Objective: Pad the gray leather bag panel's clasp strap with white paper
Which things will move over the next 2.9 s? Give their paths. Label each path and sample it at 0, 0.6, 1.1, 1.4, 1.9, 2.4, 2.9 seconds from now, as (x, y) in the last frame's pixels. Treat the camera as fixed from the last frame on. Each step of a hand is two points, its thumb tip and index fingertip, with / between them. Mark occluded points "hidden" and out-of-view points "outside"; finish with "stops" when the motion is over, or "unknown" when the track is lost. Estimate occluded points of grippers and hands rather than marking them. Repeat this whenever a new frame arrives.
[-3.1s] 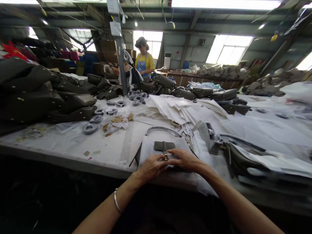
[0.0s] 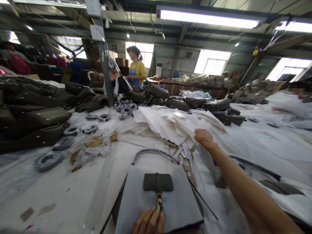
white rectangular paper pad: hidden (156, 191) (148, 207) (153, 202) (157, 212) (158, 220) (158, 214)
left hand: (158, 223)/(165, 216) outside/(165, 221) outside/(166, 224) outside/(165, 226) (158, 214)/(156, 193) (161, 231)/(154, 203) (161, 229)/(163, 208)
right hand: (198, 135)/(196, 135) (179, 207)/(180, 203) (165, 222)/(156, 197) (171, 220)/(160, 199) (178, 219)/(160, 207) (177, 233)/(162, 220) (174, 227)/(160, 206)

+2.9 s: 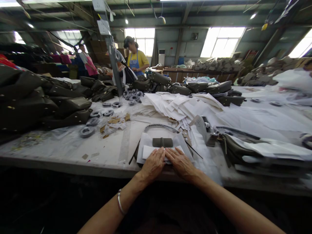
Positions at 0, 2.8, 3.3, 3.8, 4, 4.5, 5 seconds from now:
white rectangular paper pad: (162, 153) (169, 154) (168, 154) (167, 150) (165, 150) stops
left hand: (164, 160)/(166, 150) (168, 161)/(174, 155) (169, 160)/(172, 157) (163, 155)/(167, 155) (167, 160)/(168, 154) (169, 159)/(170, 153) (170, 160)/(170, 152)

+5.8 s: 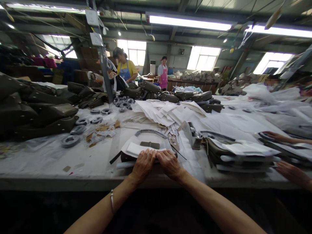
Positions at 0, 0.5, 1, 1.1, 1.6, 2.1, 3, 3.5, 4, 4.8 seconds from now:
gray-green leather handbag with white cover sheet: (149, 150) (146, 150) (146, 150) (146, 150) (146, 150) (146, 150) (146, 150) (146, 150) (146, 150) (141, 149)
white rectangular paper pad: (147, 151) (143, 153) (143, 153) (143, 153) (143, 153) (143, 153) (143, 153) (143, 153) (143, 153) (136, 150)
long white tissue paper strip: hidden (188, 159) (188, 159) (188, 159) (183, 153) (164, 160) (154, 153) (155, 145) (156, 144) (145, 145)
left hand: (152, 159)/(155, 151) (147, 160)/(151, 155) (145, 159)/(151, 154) (145, 159)/(151, 154) (145, 158)/(151, 153) (149, 161)/(153, 154) (150, 163)/(155, 156) (149, 164)/(156, 156) (148, 161)/(154, 154) (140, 157)/(146, 150)
right hand: (159, 157)/(157, 156) (183, 148)/(181, 146) (180, 158)/(178, 148) (181, 156)/(178, 151) (181, 136)/(183, 138) (161, 132)/(164, 138) (161, 156)/(158, 148) (166, 127)/(168, 124) (160, 158)/(156, 159) (169, 153)/(168, 150)

